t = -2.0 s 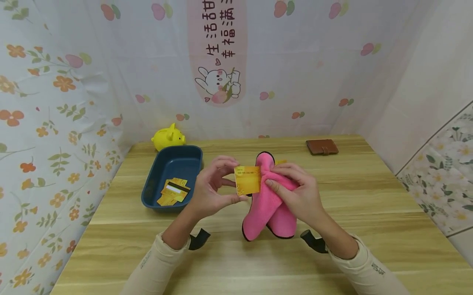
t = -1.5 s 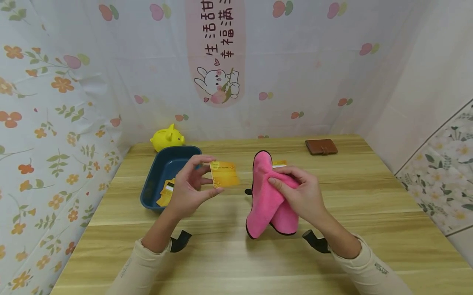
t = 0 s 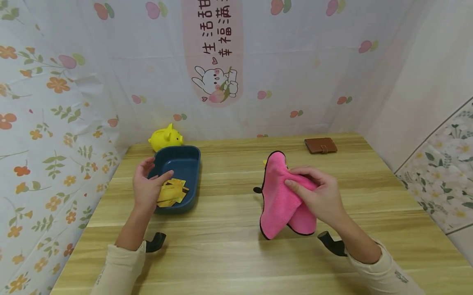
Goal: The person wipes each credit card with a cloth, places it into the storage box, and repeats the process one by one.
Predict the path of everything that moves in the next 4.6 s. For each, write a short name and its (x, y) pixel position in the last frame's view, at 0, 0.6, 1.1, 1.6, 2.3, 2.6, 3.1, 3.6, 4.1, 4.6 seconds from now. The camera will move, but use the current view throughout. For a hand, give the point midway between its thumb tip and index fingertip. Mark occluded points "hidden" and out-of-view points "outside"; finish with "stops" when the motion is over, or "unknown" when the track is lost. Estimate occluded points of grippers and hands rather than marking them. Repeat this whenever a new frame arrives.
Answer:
pink cloth with black trim: (285, 198) (294, 197) (296, 201) (296, 201) (296, 205) (296, 208) (299, 209) stops
yellow credit card: (266, 162) (266, 162) (266, 162) (266, 162) (266, 162) (266, 162) (276, 165) (276, 166) (274, 163) (266, 165)
left hand: (165, 164) (210, 172) (248, 176) (261, 169) (266, 168) (268, 167) (269, 165) (269, 168) (266, 163) (261, 160)
right hand: (291, 180) (302, 179) (305, 182) (305, 183) (301, 186) (300, 190) (303, 191) stops

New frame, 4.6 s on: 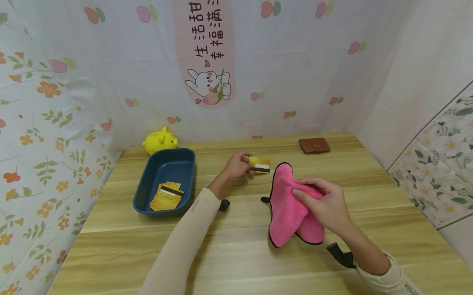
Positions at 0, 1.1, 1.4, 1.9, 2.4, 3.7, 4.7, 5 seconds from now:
pink cloth with black trim: (293, 206) (288, 204) (287, 203) (285, 199) (281, 199) (279, 201) (280, 197) (281, 197)
yellow credit card: (259, 166) (256, 169) (255, 170) (258, 170) (262, 174) (265, 176) (269, 180) (269, 181)
left hand: (256, 161) (253, 170) (256, 169) (260, 166) (264, 171) (270, 176) (273, 180) (274, 180)
right hand: (298, 189) (293, 186) (293, 185) (291, 181) (288, 181) (274, 190) (276, 178) (277, 178)

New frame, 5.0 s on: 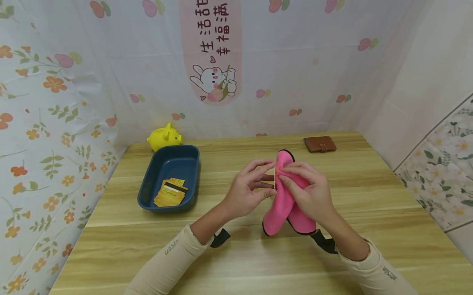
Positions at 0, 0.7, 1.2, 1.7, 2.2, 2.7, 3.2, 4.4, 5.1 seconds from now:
yellow credit card: (275, 180) (274, 182) (271, 184) (266, 172) (260, 163) (260, 165) (261, 173) (258, 171) (262, 170)
left hand: (280, 179) (278, 185) (271, 188) (263, 176) (254, 164) (252, 162) (255, 164) (256, 167) (265, 169)

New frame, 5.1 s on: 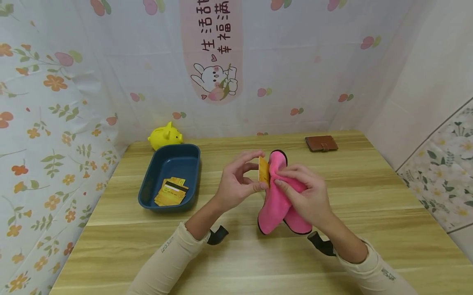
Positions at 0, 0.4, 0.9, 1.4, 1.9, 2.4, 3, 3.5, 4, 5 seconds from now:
yellow credit card: (264, 170) (266, 171) (265, 174) (268, 178) (268, 182) (266, 181) (267, 183) (260, 171) (257, 167) (221, 163)
left hand: (267, 169) (270, 172) (270, 172) (272, 176) (274, 178) (273, 182) (271, 185) (262, 175) (258, 170) (219, 167)
right hand: (279, 180) (276, 183) (272, 187) (272, 185) (273, 180) (273, 178) (277, 174) (275, 175) (273, 178) (280, 178)

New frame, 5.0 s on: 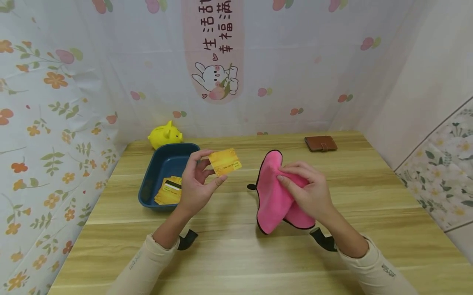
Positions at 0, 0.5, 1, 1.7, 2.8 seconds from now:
pink cloth with black trim: (281, 194) (284, 191) (282, 192) (281, 189) (296, 190)
yellow credit card: (225, 161) (188, 165) (175, 164) (173, 185) (173, 185)
left hand: (220, 165) (183, 167) (170, 167) (184, 170) (210, 173)
right hand: (281, 177) (284, 172) (284, 173) (282, 170) (311, 168)

